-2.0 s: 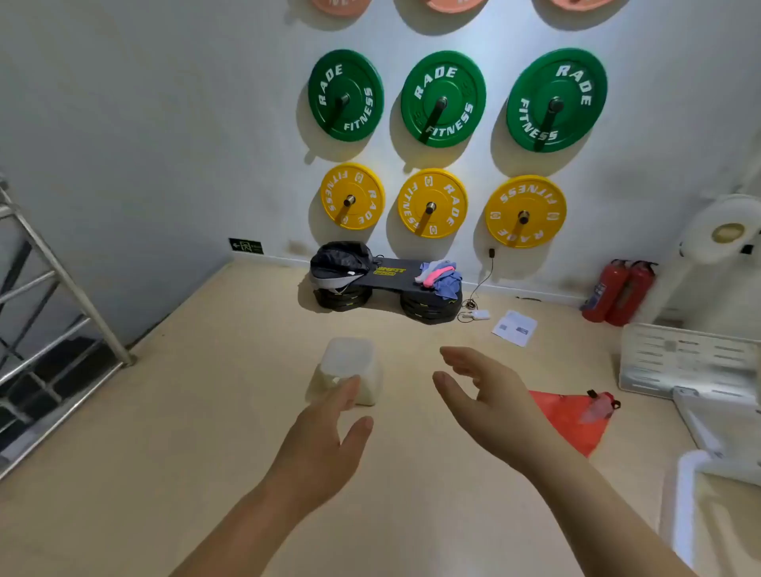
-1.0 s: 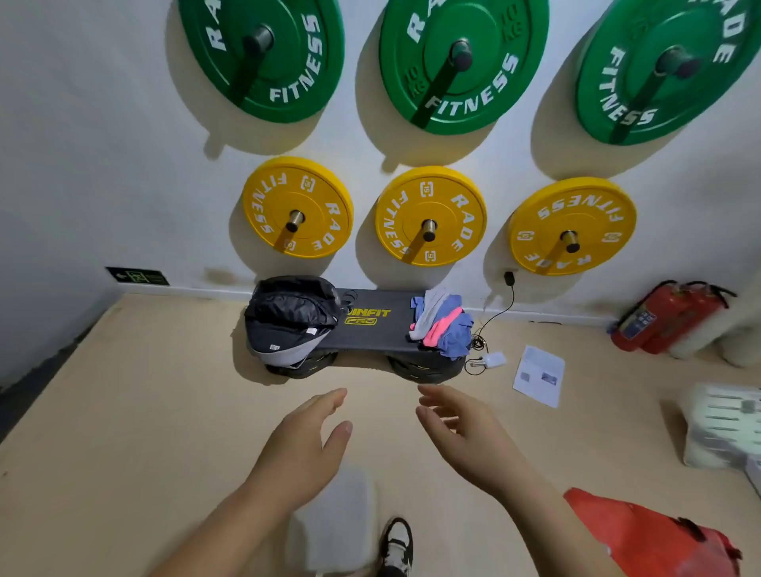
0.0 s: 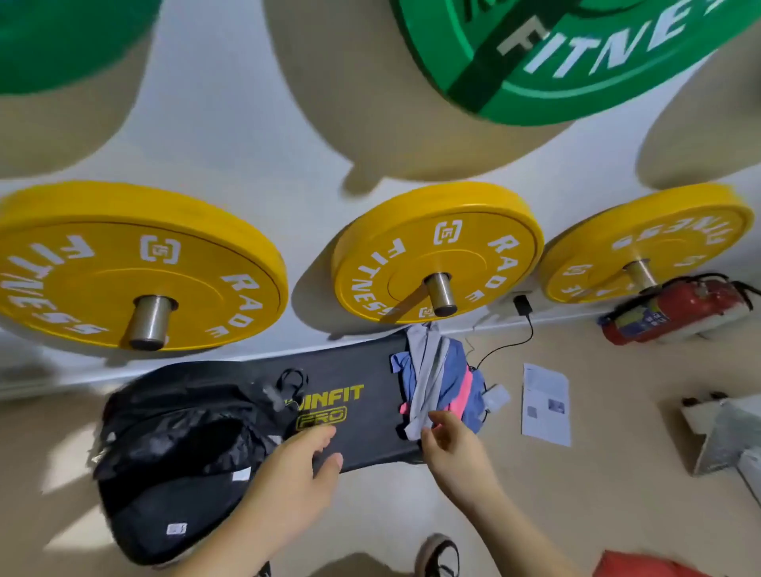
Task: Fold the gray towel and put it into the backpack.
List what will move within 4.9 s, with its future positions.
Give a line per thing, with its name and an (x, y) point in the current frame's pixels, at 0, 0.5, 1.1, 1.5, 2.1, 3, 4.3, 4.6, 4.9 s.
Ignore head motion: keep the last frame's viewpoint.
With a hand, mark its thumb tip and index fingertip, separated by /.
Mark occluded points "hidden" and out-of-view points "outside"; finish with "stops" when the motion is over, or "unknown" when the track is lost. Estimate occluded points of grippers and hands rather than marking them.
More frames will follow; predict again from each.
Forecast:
gray towel: (424, 376) (426, 376) (427, 385) (409, 418) (364, 456) (361, 451) (353, 459) (344, 465) (344, 457)
left hand: (338, 460)/(337, 434) (365, 442)/(365, 426) (363, 467)/(366, 445) (351, 454)/(351, 431) (346, 466)/(346, 465) (350, 475)/(340, 482) (343, 453)/(328, 473) (348, 455)/(347, 455) (341, 447)/(345, 438)
right hand: (426, 430)/(423, 418) (424, 401)/(429, 411) (438, 394)/(435, 399) (413, 419)/(413, 436) (408, 447)/(409, 450) (432, 405)/(434, 416) (375, 435)/(377, 446) (351, 451)/(350, 450) (351, 448)/(348, 447)

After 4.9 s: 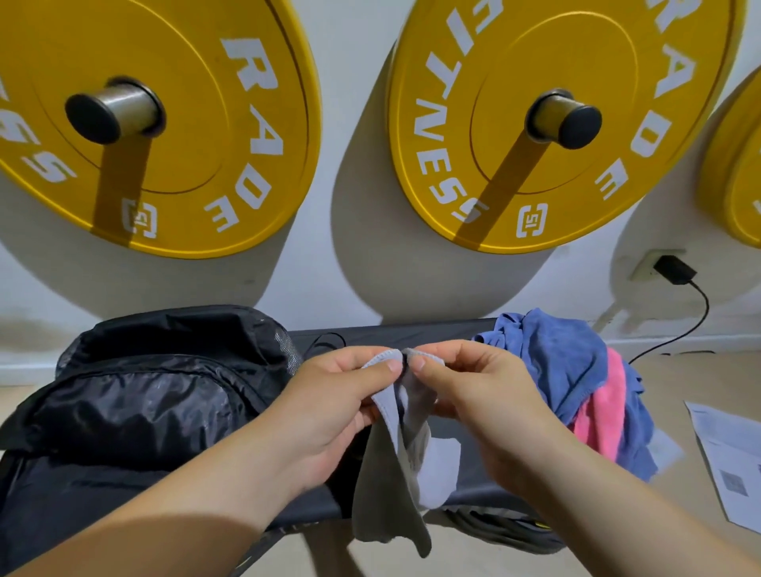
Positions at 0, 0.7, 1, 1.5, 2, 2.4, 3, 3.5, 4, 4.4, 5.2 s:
gray towel: (400, 450) (404, 467) (404, 468) (401, 474) (407, 474) (418, 464) (399, 451) (390, 437) (387, 436) (391, 432) (413, 415)
left hand: (393, 370)/(402, 363) (400, 371)/(408, 368) (404, 374)/(419, 369) (411, 396)/(415, 381) (405, 380)/(421, 387) (358, 307)/(376, 315) (334, 322)/(346, 331) (314, 315)/(325, 319) (299, 318)/(307, 322) (286, 312)/(296, 317) (302, 313)/(309, 319)
right hand: (416, 364)/(409, 365) (409, 370)/(411, 377) (415, 371)/(408, 377) (424, 398)/(392, 379) (409, 401)/(398, 377) (409, 447)/(457, 417) (450, 447)/(468, 425) (496, 417)/(524, 430) (544, 412)/(513, 417) (537, 389)/(554, 393) (551, 331)/(543, 339)

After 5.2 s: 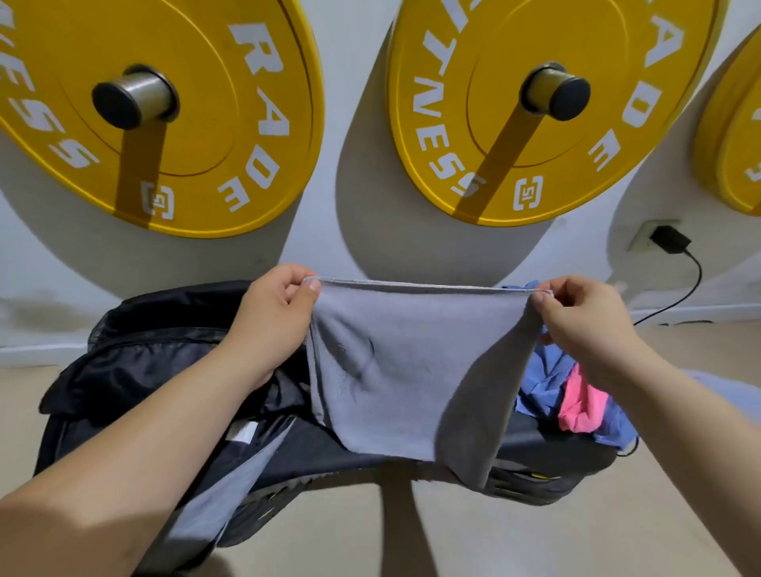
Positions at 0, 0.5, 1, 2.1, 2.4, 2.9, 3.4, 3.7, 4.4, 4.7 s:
gray towel: (416, 369) (421, 353) (407, 392) (413, 392) (407, 392) (409, 393) (412, 387) (405, 376) (403, 417) (402, 407)
left hand: (314, 280)/(320, 285) (323, 283)/(327, 293) (325, 313)/(328, 323) (354, 418)/(347, 414) (331, 437)/(323, 428) (303, 468)/(339, 463) (345, 424)/(348, 425) (331, 406)/(339, 405) (323, 368)/(324, 374) (331, 358)/(339, 356)
right hand: (541, 292)/(534, 299) (551, 286)/(542, 293) (497, 317)/(493, 324) (370, 425)/(375, 388) (378, 436)/(375, 384) (436, 459)/(454, 442) (384, 476)/(393, 445) (444, 455)/(450, 437) (482, 388)/(490, 399) (477, 370)/(473, 374)

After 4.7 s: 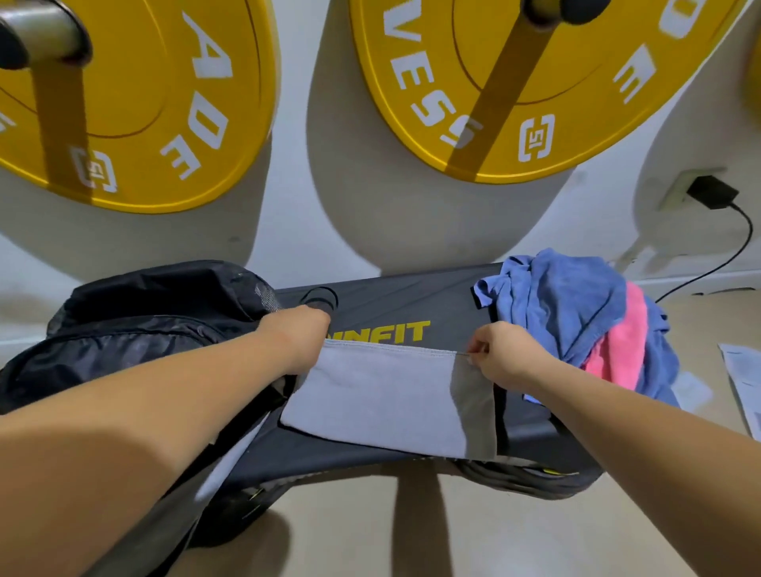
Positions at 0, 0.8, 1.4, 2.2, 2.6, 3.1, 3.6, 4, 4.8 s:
gray towel: (390, 399) (391, 399) (417, 357) (404, 354) (403, 345) (405, 349) (405, 349) (404, 346) (405, 355)
left hand: (306, 344)/(316, 342) (332, 344)/(338, 338) (385, 310)/(381, 299) (382, 443)/(377, 434) (367, 401)/(367, 403) (374, 396)/(364, 408) (370, 423)/(374, 419) (371, 402)/(383, 400) (386, 419)/(382, 406)
right hand: (477, 354)/(473, 359) (454, 375)/(459, 371) (455, 385)/(471, 399) (414, 437)/(436, 427) (428, 419)/(430, 410) (427, 402)/(439, 410) (437, 428)/(437, 419) (454, 416)/(430, 403) (443, 385)/(445, 388)

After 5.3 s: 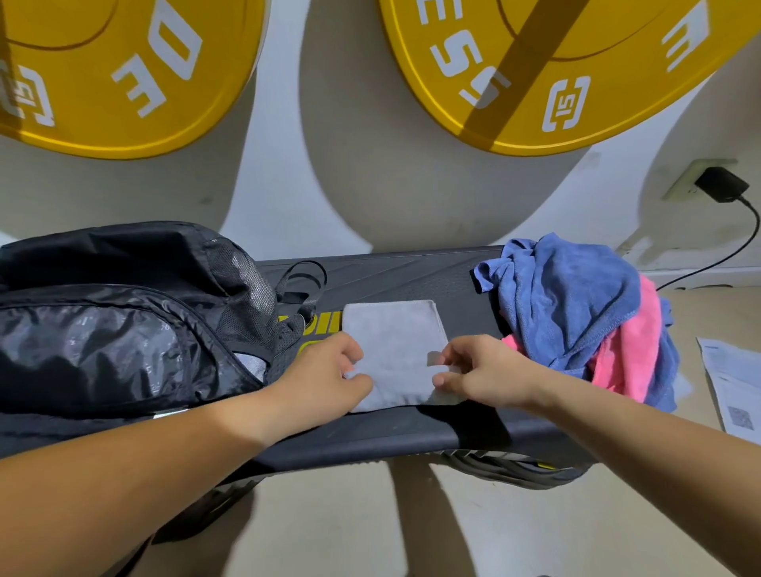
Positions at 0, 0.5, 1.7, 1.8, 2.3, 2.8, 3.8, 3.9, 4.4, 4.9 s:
gray towel: (396, 355) (389, 350) (385, 372) (386, 368) (396, 392) (309, 403) (73, 489) (83, 474) (185, 408) (182, 394)
black and gray backpack: (125, 345) (125, 345) (125, 345) (125, 345) (125, 345) (125, 345) (114, 387) (109, 385) (114, 385) (130, 336)
left hand: (363, 375)/(364, 359) (355, 410)/(362, 396) (361, 375)/(358, 374) (359, 365)/(345, 376) (370, 411)/(361, 391) (307, 415)/(274, 387) (51, 517)/(56, 496) (57, 496)/(66, 479) (177, 401)/(171, 425) (384, 344)/(381, 355)
right hand: (433, 377)/(442, 371) (425, 371)/(435, 370) (411, 366)/(413, 346) (411, 347)/(412, 335) (417, 381)/(423, 366) (340, 383)/(347, 359) (186, 369)/(197, 360) (172, 331)/(180, 326) (177, 357)/(178, 331) (369, 305)/(382, 316)

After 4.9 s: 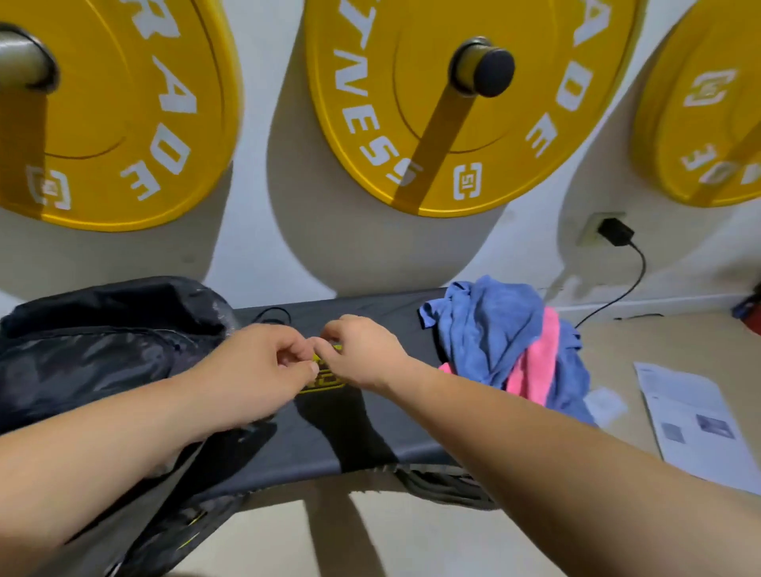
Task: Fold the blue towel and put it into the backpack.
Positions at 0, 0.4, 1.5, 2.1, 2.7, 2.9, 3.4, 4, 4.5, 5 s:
blue towel: (487, 327) (473, 333) (375, 280) (412, 462) (379, 465) (370, 468) (389, 445) (387, 425) (387, 452) (373, 456)
left hand: (314, 364)/(311, 373) (427, 398)/(425, 403) (340, 254)/(313, 229) (323, 439)/(309, 437) (312, 447)/(318, 418) (313, 455)/(295, 438) (269, 457)/(270, 439) (242, 380)/(176, 376) (298, 396)/(299, 392) (303, 370)/(315, 369)
right hand: (313, 338)/(327, 348) (524, 342)/(524, 340) (426, 109)/(434, 125) (380, 356)/(394, 367) (336, 371)/(352, 384) (356, 353)/(377, 371) (452, 329)/(466, 360) (484, 334)/(498, 369) (349, 362)/(369, 383) (312, 370)/(320, 380)

